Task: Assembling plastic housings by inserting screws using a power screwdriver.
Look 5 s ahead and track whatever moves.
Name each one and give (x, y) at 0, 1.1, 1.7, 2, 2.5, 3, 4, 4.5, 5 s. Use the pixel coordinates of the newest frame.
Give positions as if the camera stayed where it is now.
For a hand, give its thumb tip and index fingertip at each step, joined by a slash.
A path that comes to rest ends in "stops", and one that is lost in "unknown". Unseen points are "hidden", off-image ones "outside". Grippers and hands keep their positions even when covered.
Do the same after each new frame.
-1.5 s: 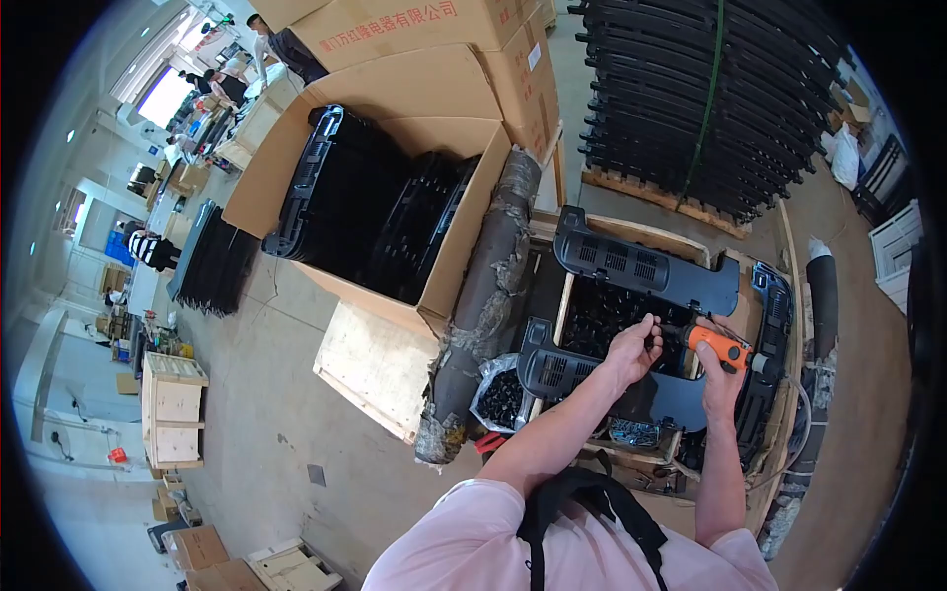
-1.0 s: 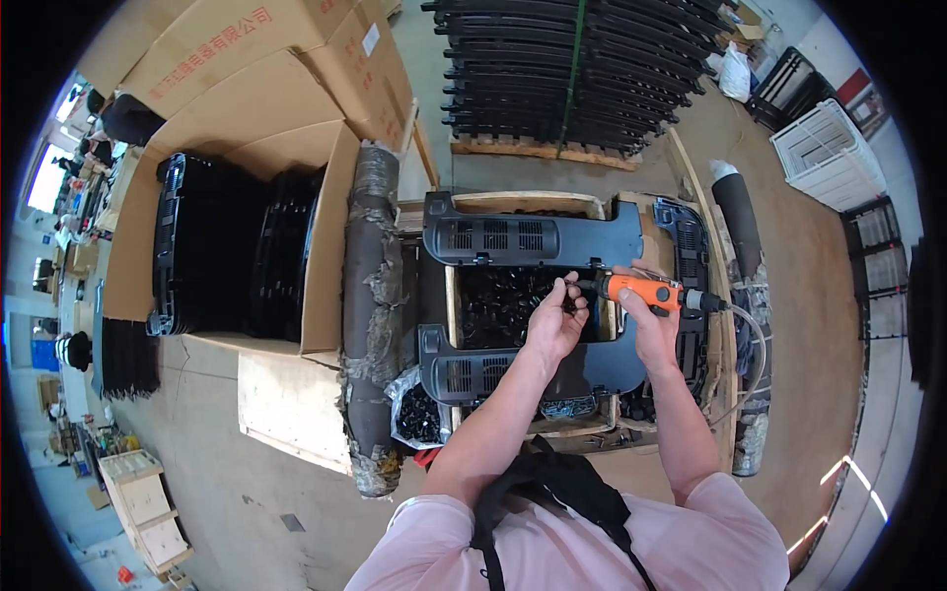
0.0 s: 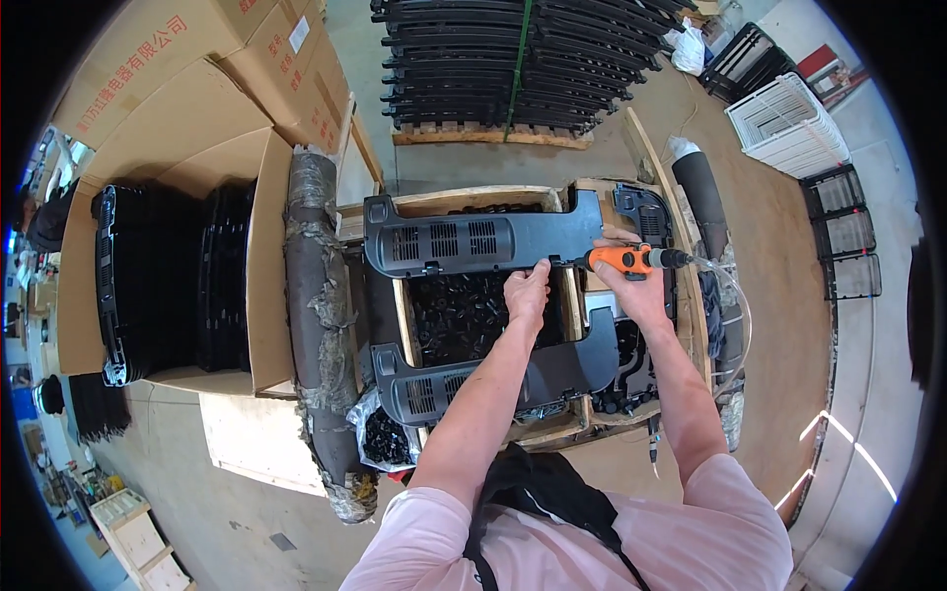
orange power screwdriver: (624, 259) (630, 277) (621, 291) (620, 293) (621, 292) (610, 302) (609, 260) (582, 245) (602, 263)
left hand: (546, 260)/(544, 276) (524, 278)/(536, 275) (533, 283)/(540, 278) (536, 282)/(543, 276) (537, 281)/(542, 273) (530, 283)/(534, 272) (512, 258)/(522, 269) (510, 256)/(520, 269) (506, 280)/(513, 281)
right hand: (600, 265)/(606, 239) (610, 283)/(618, 247) (601, 298)/(607, 261) (597, 299)/(606, 265) (598, 298)/(609, 263) (582, 304)/(599, 270) (582, 266)/(593, 237) (565, 261)/(565, 235) (580, 275)/(585, 236)

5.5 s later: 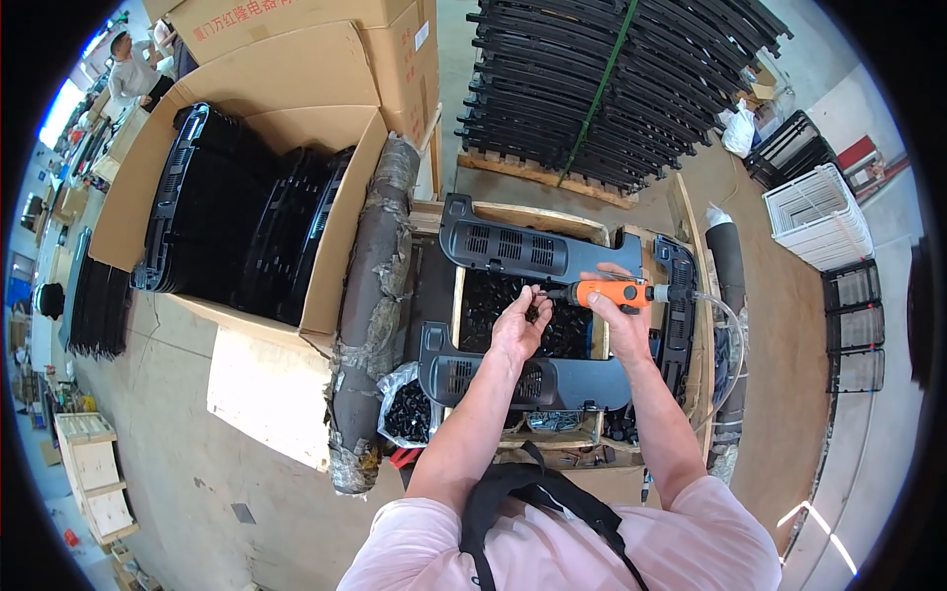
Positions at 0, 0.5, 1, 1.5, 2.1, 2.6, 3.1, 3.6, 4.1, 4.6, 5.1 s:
orange power screwdriver: (614, 294) (613, 295) (612, 293) (590, 273) (550, 264) (536, 262) (584, 270) (585, 273) (574, 274) (578, 273) (554, 255)
left hand: (525, 287)/(536, 289) (527, 280)/(537, 280) (528, 281)/(538, 279) (498, 281)/(521, 287) (495, 259)/(512, 279) (491, 258)/(507, 278) (512, 286)/(520, 283) (513, 284)/(522, 281) (500, 278)/(513, 278) (502, 276)/(514, 271) (494, 279)/(512, 276)
right hand: (593, 297)/(601, 267) (592, 298)/(602, 268) (593, 297)/(604, 266) (566, 277)/(577, 248) (529, 270)/(535, 245) (516, 273)/(516, 242) (566, 277)/(573, 246) (567, 278)/(574, 247) (558, 278)/(564, 248) (560, 279)/(566, 248) (533, 263)/(541, 232)

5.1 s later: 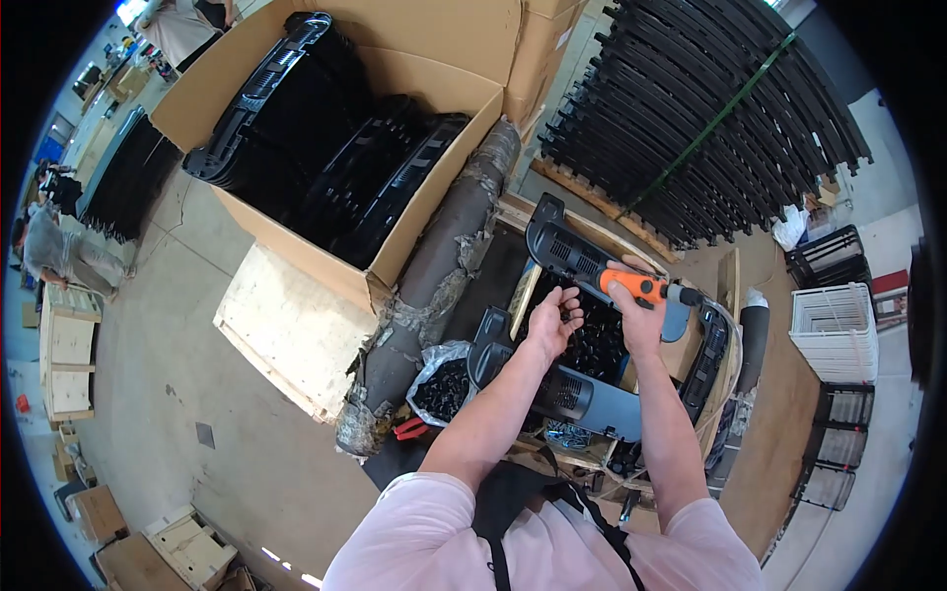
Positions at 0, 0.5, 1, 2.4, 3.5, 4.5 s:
orange power screwdriver: (635, 285) (621, 275) (602, 269) (606, 488) (560, 468) (560, 468)
black vented plastic housing: (601, 266) (601, 266) (601, 266) (601, 266) (602, 269) (549, 292)
black vented plastic housing: (559, 394) (559, 394) (559, 394) (559, 394) (614, 285) (549, 328)
left hand: (558, 288)/(575, 291) (576, 277)/(578, 293) (572, 275)/(577, 295) (519, 412)/(518, 396) (587, 301)/(619, 252) (543, 437)/(564, 357)
right hand: (614, 286)/(627, 261) (597, 277)/(610, 252) (579, 273)/(585, 257) (591, 483)/(588, 471) (553, 484)/(545, 482) (567, 431)/(561, 389)

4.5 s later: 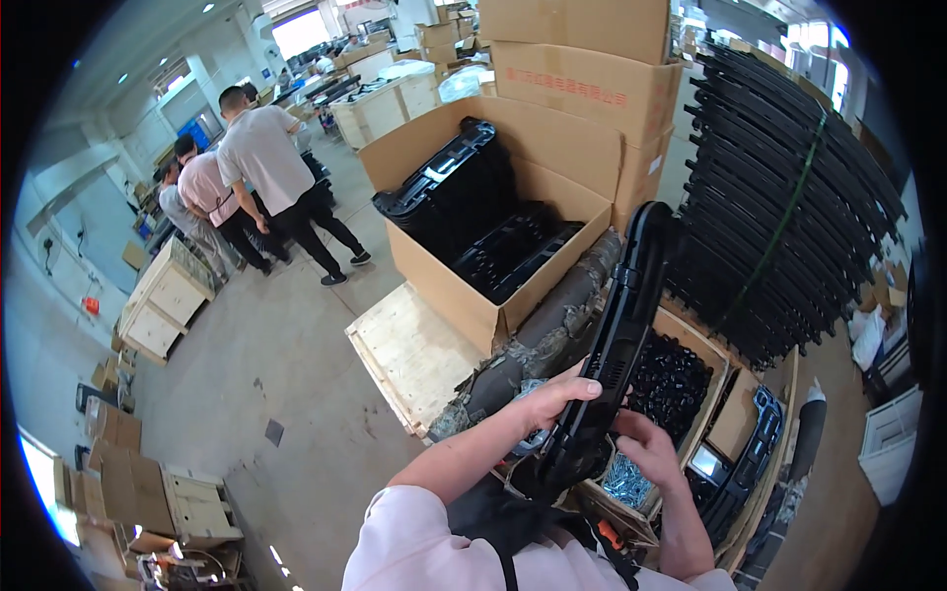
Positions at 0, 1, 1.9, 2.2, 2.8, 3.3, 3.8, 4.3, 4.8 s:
black vented plastic housing: (621, 343) (601, 287) (582, 240) (570, 225) (546, 273) (547, 269) hidden hidden hidden
black vented plastic housing: (614, 343) (542, 251) (522, 209) (528, 199) (526, 250) (533, 245) (535, 254) stops
left hand: (599, 392)/(622, 364) (532, 302)/(570, 281) (516, 250)/(513, 242) (526, 220)/(522, 216) (524, 269)/(518, 259) (530, 299)/(514, 267) (509, 260)/(500, 245) (504, 357)/(510, 356) (550, 440)/(554, 437)
right hand: (620, 442)/(621, 413) (591, 327)/(621, 305) (555, 242)/(560, 241) (545, 226)/(557, 223) (609, 365)/(612, 364) (594, 422)/(597, 420) (644, 468)/(654, 465) (704, 491)/(747, 491) (730, 496)/(741, 488)

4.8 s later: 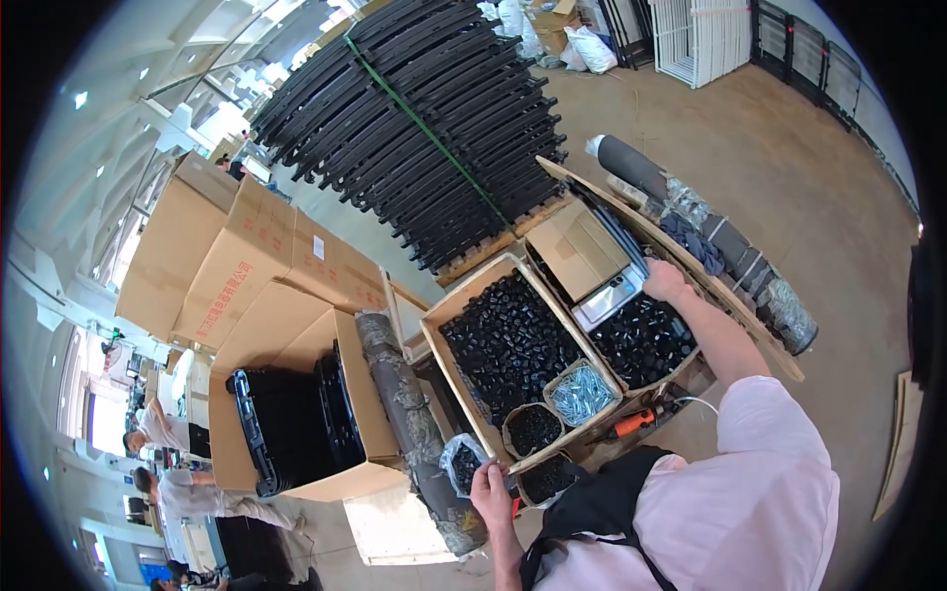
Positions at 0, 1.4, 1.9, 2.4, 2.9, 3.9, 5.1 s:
black vented plastic housing: (629, 251) (473, 340) (475, 313) stops
black vented plastic housing: (624, 257) (491, 374) (498, 369) stops
left hand: (493, 468)/(495, 461) (493, 385)/(503, 379) (504, 384)/(509, 379) (512, 392)/(512, 386) (543, 379)/(535, 375) (551, 383)/(544, 377) (500, 395)/(498, 390)
right hand: (649, 282)/(648, 264) (528, 346)/(481, 318) (523, 317)/(481, 299) (511, 313)/(477, 289) (593, 400)/(579, 387) (600, 409)/(594, 403) (588, 405)/(585, 404)

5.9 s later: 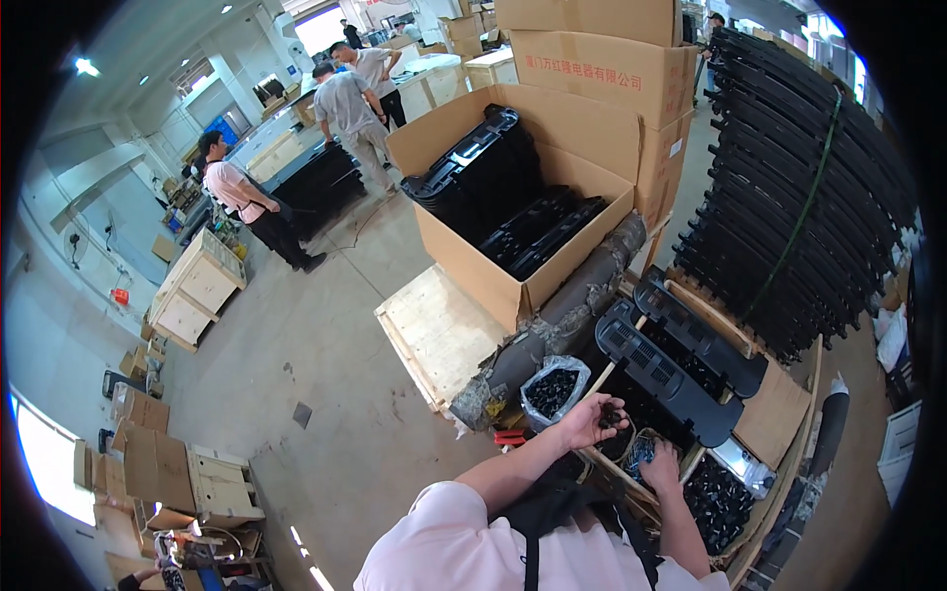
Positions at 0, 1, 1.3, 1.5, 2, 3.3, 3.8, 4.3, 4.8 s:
handful of small black parts: (610, 417) (593, 422) (592, 429) (598, 432) (602, 436) hidden hidden hidden hidden
left hand: (607, 399)/(621, 405) (583, 402)/(607, 404) (589, 406)/(607, 413) (599, 408)/(614, 415) (605, 412)/(617, 421) (639, 453)/(638, 444) stops
right hand: (641, 465)/(656, 443) (640, 468)/(646, 466) (645, 453)/(649, 451) (646, 454)/(650, 454) (666, 441)/(652, 442) (650, 441)/(649, 443) stops

